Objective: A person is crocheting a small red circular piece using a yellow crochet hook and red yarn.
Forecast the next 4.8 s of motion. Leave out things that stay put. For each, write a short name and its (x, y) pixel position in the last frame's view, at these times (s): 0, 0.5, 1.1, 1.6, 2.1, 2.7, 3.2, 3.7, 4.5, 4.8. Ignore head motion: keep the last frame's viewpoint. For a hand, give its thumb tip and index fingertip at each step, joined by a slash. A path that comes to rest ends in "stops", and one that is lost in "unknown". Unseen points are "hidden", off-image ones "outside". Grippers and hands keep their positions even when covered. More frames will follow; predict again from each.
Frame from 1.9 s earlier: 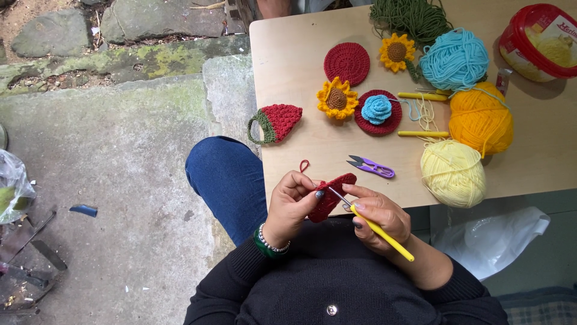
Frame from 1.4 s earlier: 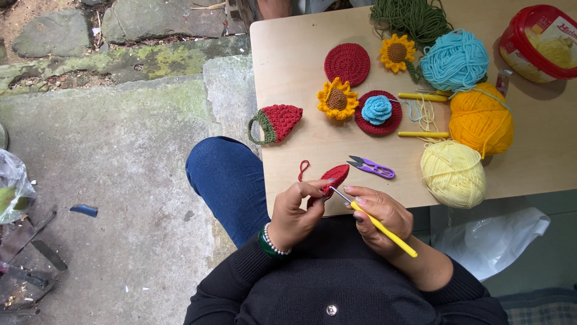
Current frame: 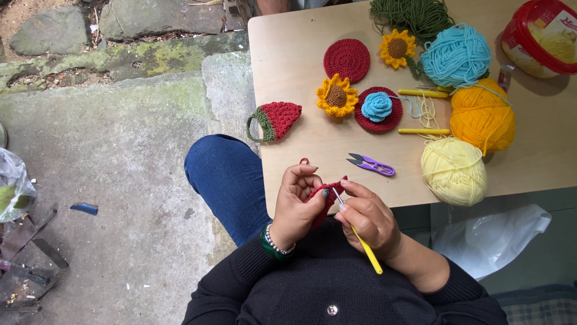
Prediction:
red crocheted circle with yarn tail: (326, 197) (325, 188) (325, 187) (327, 184) (330, 186) (331, 187) (332, 182) (323, 182) (332, 189) (329, 190)
yellow crochet hook: (360, 237) (377, 231) (379, 230) (382, 231) (385, 227) (367, 238) (353, 235) (355, 230) (351, 228) (351, 227)
left hand: (328, 193)/(314, 169) (324, 193)/(311, 170) (328, 199)/(321, 178) (324, 199)/(323, 186) (322, 201)/(313, 178) (327, 197)/(325, 179) (333, 198)/(327, 194) (336, 220)/(334, 216) (327, 217)/(327, 210) (331, 217)/(328, 213)
right hand: (337, 215)/(338, 206) (350, 215)/(352, 207) (354, 216)/(353, 207) (358, 217)/(357, 209) (365, 215)/(362, 209) (344, 222)/(345, 212) (337, 218)/(329, 222) (341, 206)/(335, 228) (336, 220)/(331, 229) (335, 218)/(330, 228)

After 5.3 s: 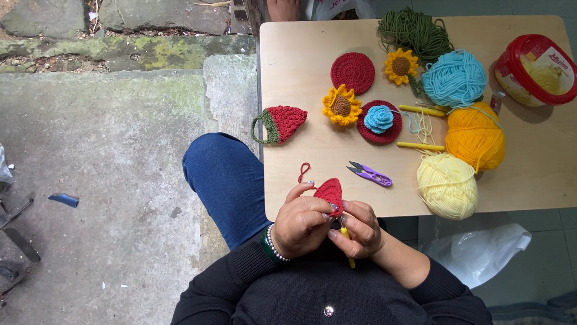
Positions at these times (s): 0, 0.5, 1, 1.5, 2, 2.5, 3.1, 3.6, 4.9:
red crocheted circle with yarn tail: (327, 197) (327, 197) (330, 201) (322, 225) (328, 206) (326, 188) (328, 192) (330, 206) (326, 182)
yellow crochet hook: (346, 237) (346, 239) (369, 239) (371, 244) (401, 223) (357, 215) (360, 215) (361, 198) (380, 203)
left hand: (332, 216)/(326, 220) (330, 215)/(328, 220) (324, 209)/(323, 211) (325, 213)/(318, 208) (326, 203)/(327, 190) (331, 201)/(329, 195) (326, 200)/(324, 197) (326, 196)/(326, 193) (327, 201)/(326, 203)
right hand: (332, 228)/(325, 235) (335, 232)/(326, 235) (353, 237)/(342, 230) (357, 243)/(343, 237) (389, 222)/(365, 222) (335, 204)/(335, 190) (344, 202)/(342, 200) (345, 202)/(347, 204) (357, 206)/(360, 209)

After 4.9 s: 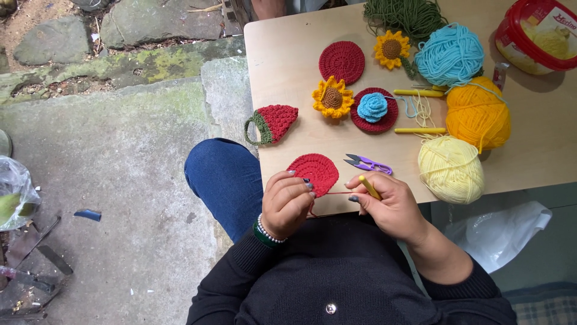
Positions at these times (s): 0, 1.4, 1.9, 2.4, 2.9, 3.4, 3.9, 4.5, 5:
red crocheted circle with yarn tail: (313, 175) (327, 193) (311, 176) (310, 180) (312, 179) (314, 183) (325, 180) (325, 171) (316, 173)
yellow crochet hook: (373, 191) (366, 174) (339, 196) (329, 176) (330, 172) (336, 160) (350, 155) (380, 150) (380, 150)
left hand: (315, 194)/(316, 197) (313, 183)/(315, 177) (319, 182)/(314, 159) (298, 175)/(300, 164) (303, 176)/(301, 162) (308, 172)/(305, 166) (310, 170)/(315, 168) (304, 153)/(312, 155) (282, 169)/(298, 158)
right hand: (350, 196)/(353, 199) (345, 179)/(350, 185) (333, 197)/(324, 171) (327, 178)/(314, 160) (326, 173)/(316, 162) (322, 172)/(323, 165) (326, 169)/(331, 171) (331, 160)/(329, 157) (324, 213)/(325, 187)

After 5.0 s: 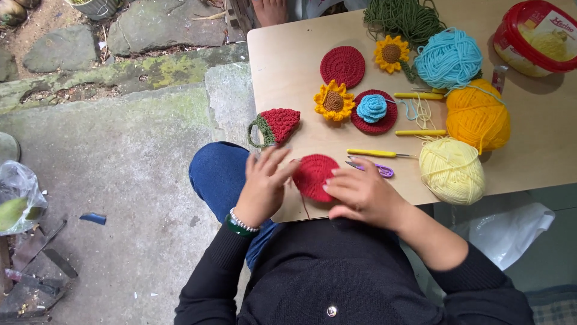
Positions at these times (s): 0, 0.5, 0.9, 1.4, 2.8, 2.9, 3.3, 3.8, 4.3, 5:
red crocheted circle with yarn tail: (316, 177) (310, 179) (310, 183) (318, 184) (274, 126) (302, 143) (310, 167) stops
light blue crocheted rose: (371, 108) (371, 108) (371, 108) (371, 108) (371, 108) (371, 108) (371, 108) (371, 108) (371, 108) (412, 118)
left hand: (283, 173)/(299, 162) (312, 196)/(307, 166) (317, 198)/(307, 164) (301, 193)/(285, 151) (279, 149)/(274, 147) (312, 165)/(309, 154) (295, 176)/(267, 149) (311, 186)/(300, 156) (315, 178)/(307, 146) (307, 175)/(303, 150)
right hand: (325, 216)/(326, 190) (320, 194)/(322, 159) (318, 189)/(310, 157) (322, 181)/(326, 169) (333, 157)/(317, 163) (342, 138)/(332, 128) (344, 150)/(352, 126) (321, 188)/(332, 146) (325, 162)/(332, 129) (407, 128)/(405, 111)

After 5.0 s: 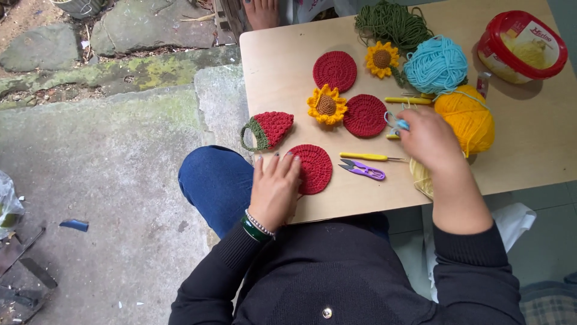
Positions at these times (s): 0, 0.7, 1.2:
light blue crocheted rose: (405, 125) (413, 135) (413, 135)
red crocheted coaster: (365, 116) (367, 99) (307, 169)
left hand: (301, 179)/(298, 155) (283, 174)/(280, 165) (293, 191)/(291, 177)
right hand: (399, 134)/(398, 118) (382, 104)/(376, 97) (326, 148)/(322, 137)

